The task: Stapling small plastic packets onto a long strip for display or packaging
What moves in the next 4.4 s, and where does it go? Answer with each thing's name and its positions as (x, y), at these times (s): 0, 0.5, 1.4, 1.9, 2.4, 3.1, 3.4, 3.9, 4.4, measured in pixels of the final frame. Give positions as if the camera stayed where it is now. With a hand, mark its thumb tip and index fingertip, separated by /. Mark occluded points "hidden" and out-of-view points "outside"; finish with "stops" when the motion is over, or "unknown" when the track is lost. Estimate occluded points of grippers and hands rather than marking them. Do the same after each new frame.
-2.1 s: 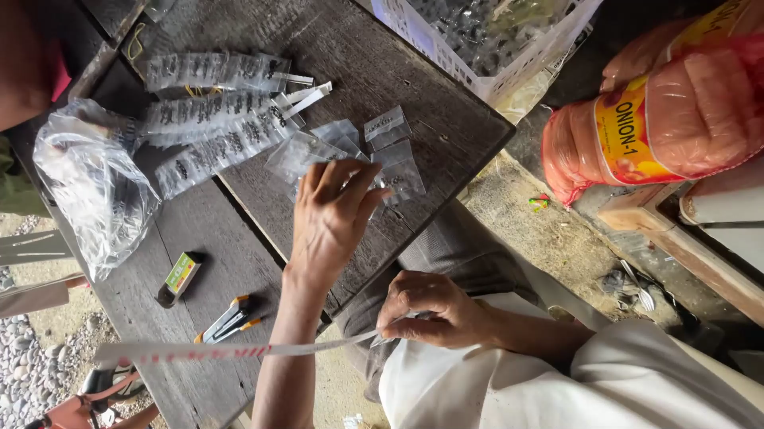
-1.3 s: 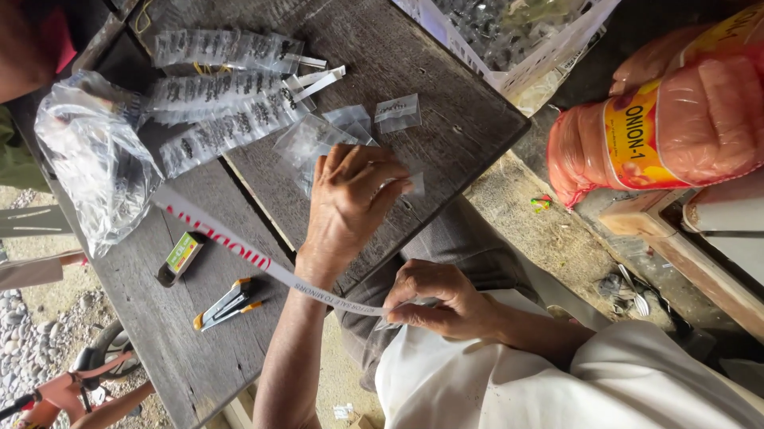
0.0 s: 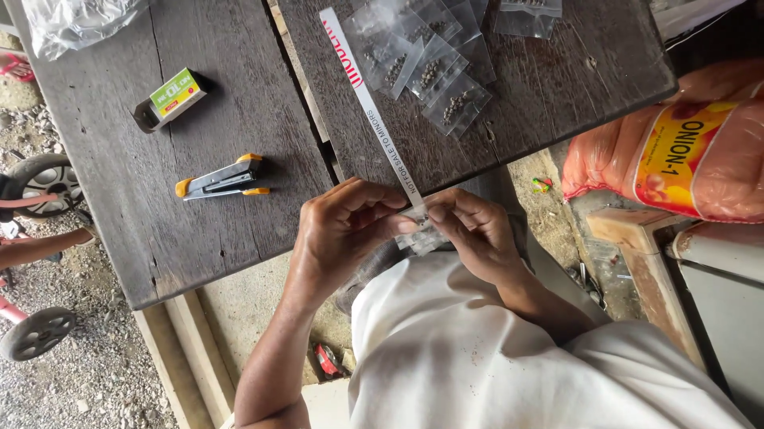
long white cardboard strip with red lettering: (377, 129) (382, 114) (384, 119) (378, 108) (375, 117) (376, 125) (362, 131) (339, 148) (351, 149)
metal stapler with yellow ends: (222, 180) (222, 180) (225, 189) (315, 220) (363, 213) (379, 221) (381, 225) (378, 219) (390, 228)
small clear packet of peppercorns: (421, 235) (424, 233) (422, 232) (415, 221) (416, 222) (417, 231) (412, 230) (415, 232) (437, 235)
left hand: (414, 223)/(403, 206) (415, 216)/(409, 212) (266, 200)/(234, 146) (349, 240)/(333, 185) (384, 232)/(369, 175) (391, 238)/(383, 186) (394, 242)/(384, 193) (393, 227)/(388, 201) (412, 244)/(398, 226)
right hand: (435, 217)/(425, 213) (441, 216)/(428, 220) (444, 215)/(431, 220) (437, 211)/(426, 210) (437, 219)/(428, 215) (431, 234)/(424, 222) (432, 234)/(415, 226) (428, 230)/(414, 216) (421, 248)/(417, 216)

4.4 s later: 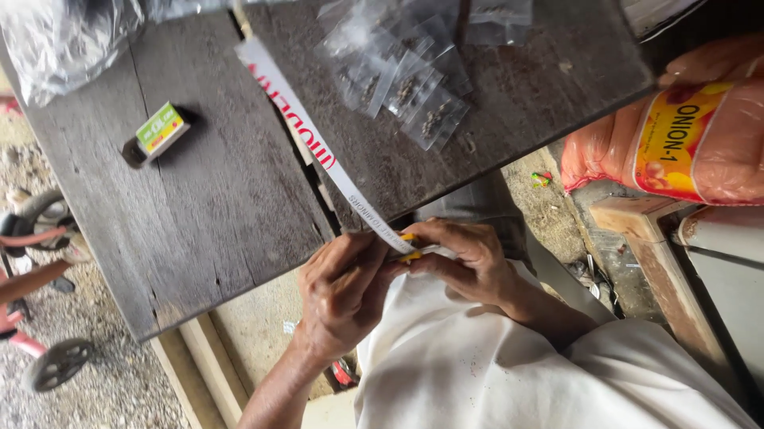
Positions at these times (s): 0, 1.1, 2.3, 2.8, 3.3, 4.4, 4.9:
long white cardboard strip with red lettering: (335, 173) (577, 84) (366, 133) (372, 144) (398, 139) (405, 134) (419, 137)
metal stapler with yellow ends: (380, 248) (292, 189) stops
small clear packet of peppercorns: (427, 251) (529, 202) hidden hidden hidden hidden hidden
small clear packet of peppercorns: (498, 21) (504, 21) (424, 241) (423, 248) (427, 248) (432, 239) (430, 230)
left hand: (400, 265)/(386, 247) outside (416, 246)/(397, 232) (416, 246)/(403, 238) (422, 237)/(430, 235) (381, 232)/(347, 204) (321, 206)/(303, 163)
right hand: (412, 265)/(407, 234) (540, 203)/(550, 188) (458, 218)/(422, 216) (441, 228)/(428, 227) (429, 232)/(432, 230) (449, 223)/(442, 229) (458, 222)/(431, 218)

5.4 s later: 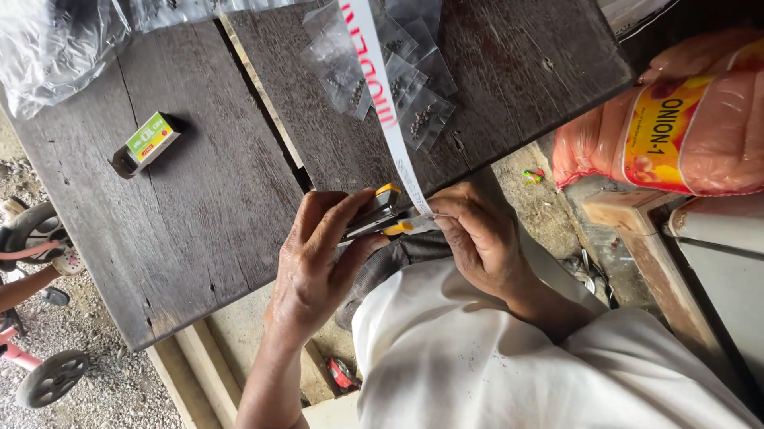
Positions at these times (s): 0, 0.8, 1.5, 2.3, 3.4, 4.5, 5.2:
long white cardboard strip with red lettering: (392, 133) (374, 159) (369, 160) (401, 166) (387, 142) (435, 141) (647, 141)
metal stapler with yellow ends: (368, 218) (385, 224) (380, 227) (392, 235) (287, 184) stops
small clear packet of peppercorns: (419, 224) (414, 230) (415, 239) hidden (443, 223) (437, 238) (611, 222)
left hand: (379, 237)/(367, 191) (397, 243)/(384, 198) (390, 238)/(381, 201) (408, 244)/(397, 217) (422, 236)/(414, 227) (426, 239)/(415, 240) (393, 249)/(395, 236)
right hand: (442, 220)/(431, 210) (439, 230)/(425, 218) (431, 232)/(416, 223) (424, 244)/(416, 207) (434, 226)/(428, 215) (444, 221)/(443, 218) (622, 174)/(609, 188)

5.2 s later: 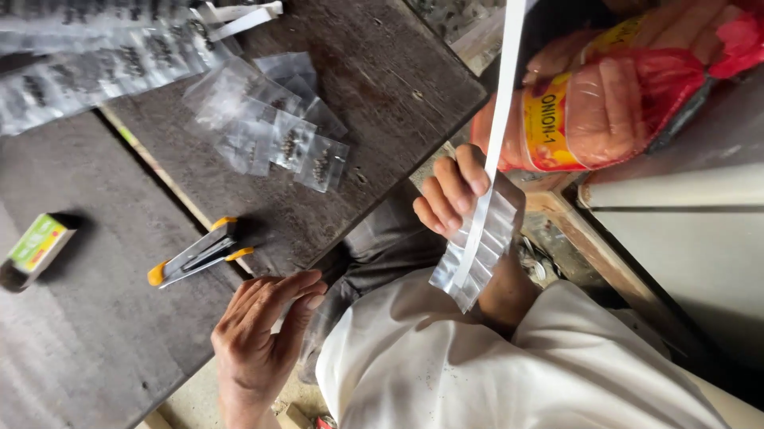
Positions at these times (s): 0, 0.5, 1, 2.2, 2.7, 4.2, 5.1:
long white cardboard strip with red lettering: (494, 149) (296, 248) (388, 166) (326, 237) (280, 242) (286, 207) (259, 216)
small clear packet of peppercorns: (489, 220) (368, 282) (396, 246) hidden hidden hidden hidden
small clear packet of peppercorns: (247, 145) (247, 145) (247, 145) (310, 274) (319, 279) (352, 280) (345, 276)
left hand: (316, 292)/(315, 279) (342, 275)/(331, 264) (236, 178)/(217, 160) (285, 293)/(292, 285) (310, 304)/(296, 275) (322, 275)/(322, 280) (319, 269)/(315, 274)
right hand: (484, 180)/(481, 192) (364, 271)/(357, 266) (401, 227)/(398, 225) (378, 277)/(371, 281) (345, 283)/(347, 283) (361, 260)/(355, 260) (377, 240)/(329, 263)

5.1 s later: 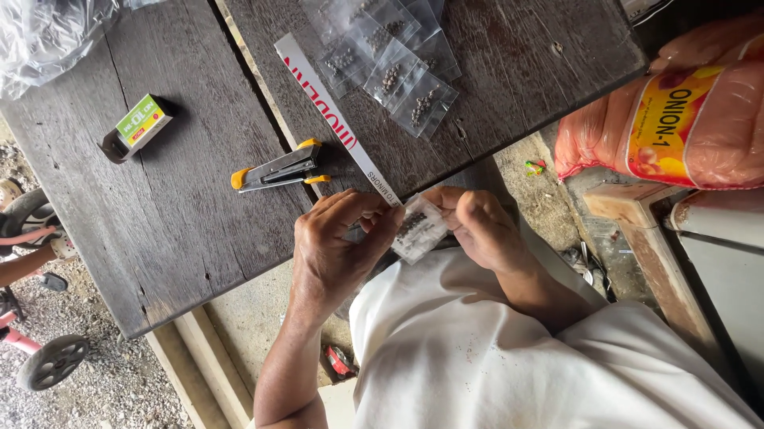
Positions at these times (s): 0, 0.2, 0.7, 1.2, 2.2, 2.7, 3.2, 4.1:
long white cardboard strip with red lettering: (350, 142) (347, 146) (342, 148) (338, 159) (355, 135) (343, 150) stops
metal stapler with yellow ends: (279, 169) (279, 169) (279, 169) (279, 169) (332, 206) (373, 210) stops
small clear packet of peppercorns: (418, 229) (417, 230) (410, 234) (412, 234) (412, 214) stops
left hand: (398, 213)/(391, 218) (403, 217)/(391, 222) (395, 216)/(387, 221) (398, 222)/(387, 223) (337, 230)/(333, 184) (382, 229)/(371, 190) (385, 228)/(375, 190) (386, 219)/(376, 190)
right hand: (467, 200)/(404, 211) (416, 231)/(405, 217) (421, 222)/(415, 217) (423, 218)/(417, 214) (430, 206)/(429, 193) (430, 212)/(426, 206) stops

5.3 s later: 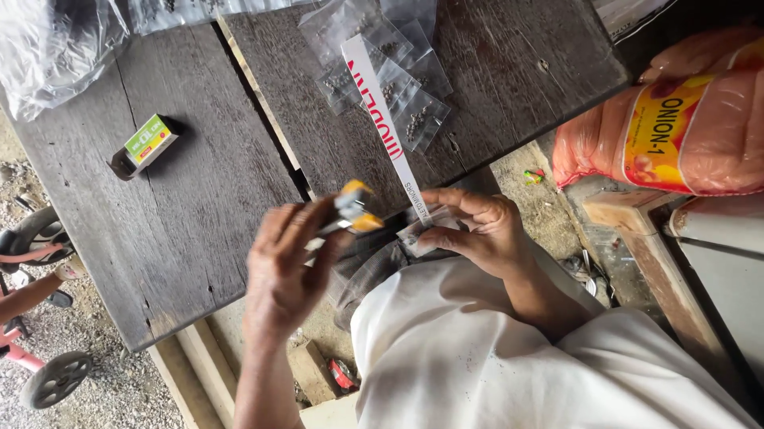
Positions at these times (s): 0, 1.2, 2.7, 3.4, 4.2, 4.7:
long white cardboard strip with red lettering: (392, 148) (471, 135) (421, 135) (368, 162) (378, 162) (382, 158)
metal stapler with yellow ends: (338, 219) (296, 185) stops
small clear packet of peppercorns: (427, 232) (456, 211) (434, 231) hidden hidden hidden
small clear packet of peppercorns: (340, 88) (300, 101) (325, 229) (419, 232) stops
left hand: (347, 232)/(336, 200) (285, 110)/(278, 112) (311, 281)/(298, 294) (400, 220)/(398, 223) stops
right hand: (424, 247)/(425, 202) (461, 206)/(459, 198) (448, 211)/(437, 216) (444, 211)/(422, 222) (431, 218)/(421, 222) (429, 216)/(424, 233)

